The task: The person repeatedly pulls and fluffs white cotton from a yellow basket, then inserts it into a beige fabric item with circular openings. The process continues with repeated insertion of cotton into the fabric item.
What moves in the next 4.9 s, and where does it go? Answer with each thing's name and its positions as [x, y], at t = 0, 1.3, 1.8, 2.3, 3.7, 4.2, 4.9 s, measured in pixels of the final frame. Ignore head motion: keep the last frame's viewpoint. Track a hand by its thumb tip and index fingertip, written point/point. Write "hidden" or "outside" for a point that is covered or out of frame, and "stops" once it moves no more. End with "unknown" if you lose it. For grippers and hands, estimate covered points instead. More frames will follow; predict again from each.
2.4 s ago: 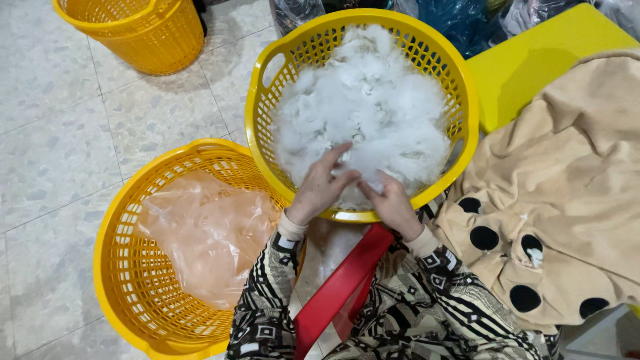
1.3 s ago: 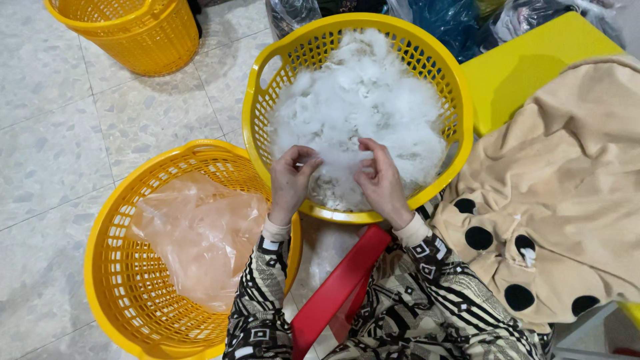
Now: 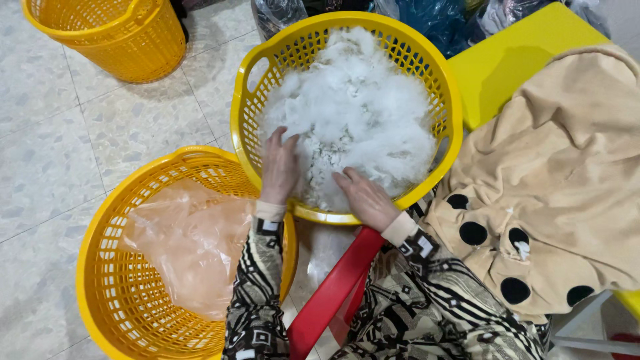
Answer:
left hand: [295, 153]/[297, 131] [360, 138]/[361, 121] [298, 158]/[301, 155] [288, 164]/[281, 154] [328, 147]/[328, 140] [317, 148]/[286, 132] [339, 150]/[340, 143]
right hand: [356, 192]/[341, 177] [383, 145]/[385, 123] [376, 145]/[375, 145] [367, 138]/[368, 139] [391, 127]/[383, 120] [407, 125]/[406, 119] [357, 149]/[361, 129]

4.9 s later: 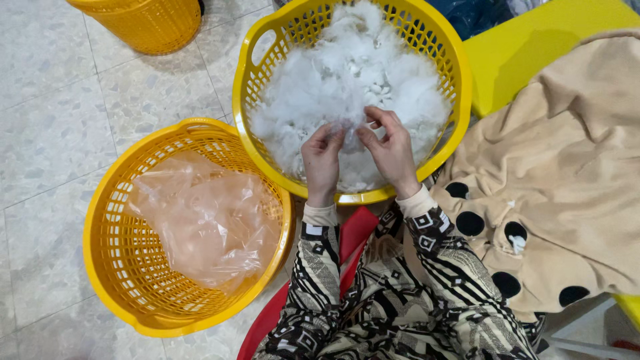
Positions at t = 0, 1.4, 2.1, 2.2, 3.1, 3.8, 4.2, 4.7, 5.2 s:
left hand: [341, 133]/[343, 125] [367, 142]/[362, 139] [321, 132]/[320, 131] [301, 130]/[300, 128] [307, 136]/[280, 108] [368, 135]/[357, 113] [328, 127]/[334, 132] [333, 127]/[327, 118] [294, 142]/[294, 132]
right hand: [359, 132]/[365, 112] [434, 105]/[445, 101] [335, 138]/[337, 126] [329, 147]/[326, 144] [434, 118]/[407, 87] [395, 111]/[410, 113] [359, 151]/[363, 149] [351, 143]/[361, 110] [361, 172]/[344, 159]

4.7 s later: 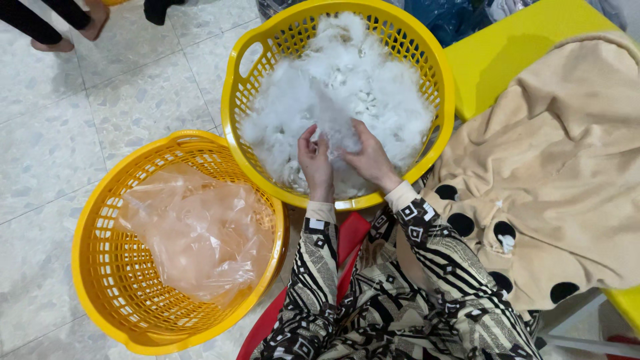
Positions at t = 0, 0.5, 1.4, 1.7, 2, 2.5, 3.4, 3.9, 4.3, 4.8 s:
left hand: [323, 134]/[317, 125] [286, 149]/[285, 140] [233, 157]/[236, 151] [280, 139]/[281, 140] [306, 134]/[304, 129] [278, 138]/[284, 138] [339, 146]/[333, 143] [342, 150]/[332, 151] [324, 159]/[323, 161] [310, 142]/[311, 143]
right hand: [341, 148]/[349, 116] [351, 176]/[334, 165] [422, 114]/[427, 109] [381, 147]/[387, 109] [330, 145]/[340, 120] [366, 130]/[368, 136] [350, 130]/[352, 131] [350, 116]/[353, 117] [394, 67]/[399, 69] [353, 133]/[352, 110]

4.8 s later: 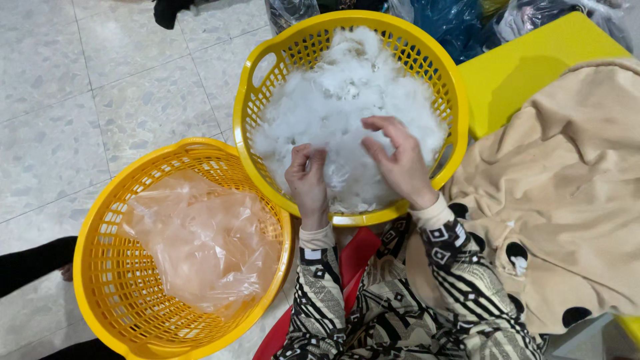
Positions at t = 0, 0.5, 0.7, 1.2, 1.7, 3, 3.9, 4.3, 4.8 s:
left hand: [321, 150]/[322, 151] [331, 147]/[327, 143] [345, 151]/[344, 153] [291, 151]/[297, 156] [272, 156]/[280, 158] [312, 144]/[311, 145] [291, 156]/[274, 145] [316, 147]/[306, 131] [321, 165]/[312, 148]
right hand: [366, 143]/[367, 120] [358, 157]/[367, 148] [350, 164]/[364, 143] [363, 174]/[351, 167] [375, 169]/[367, 168] [343, 160]/[346, 163] [385, 153]/[386, 134] [390, 145]/[395, 136] [477, 113]/[469, 114]

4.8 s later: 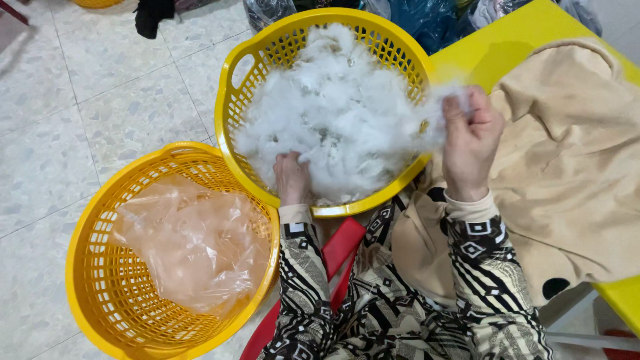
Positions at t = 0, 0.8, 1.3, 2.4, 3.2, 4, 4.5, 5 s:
white cotton stuffing: [335, 116] [335, 113] [338, 113] [336, 115] [336, 113] [340, 107] [346, 110] [347, 100]
left hand: [308, 163]/[298, 147] [312, 122]/[315, 113] [279, 150]/[264, 106] [313, 137]/[311, 132] [274, 141]/[268, 137] [356, 168]/[341, 143] [350, 164]/[336, 149] [364, 130]/[363, 132]
right hand: [447, 100]/[440, 102] [431, 108]/[419, 118] [337, 187]/[342, 179] [345, 159]/[345, 159] [313, 179]/[311, 176] [395, 139]/[390, 128] [400, 123]/[398, 116] [382, 138]/[379, 131]

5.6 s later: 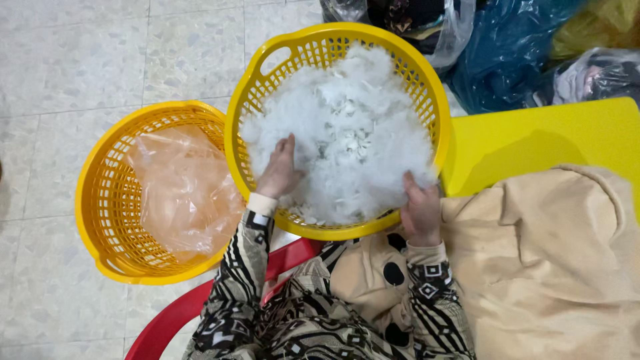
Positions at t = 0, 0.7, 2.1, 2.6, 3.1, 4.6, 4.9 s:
white cotton stuffing: [340, 134] [339, 135] [333, 127] [322, 123] [318, 126] [330, 127] [330, 130]
left hand: [303, 166]/[291, 132] [318, 169]/[321, 169] [311, 164]/[315, 159] [307, 168]/[304, 155] [308, 187]/[309, 177] [299, 162]/[301, 157] [219, 120]/[230, 112]
right hand: [407, 174]/[411, 157] [395, 168]/[398, 165] [338, 203]/[323, 172] [324, 181]/[313, 169] [401, 116]/[396, 120] [329, 176]/[326, 169] [370, 187]/[370, 183]

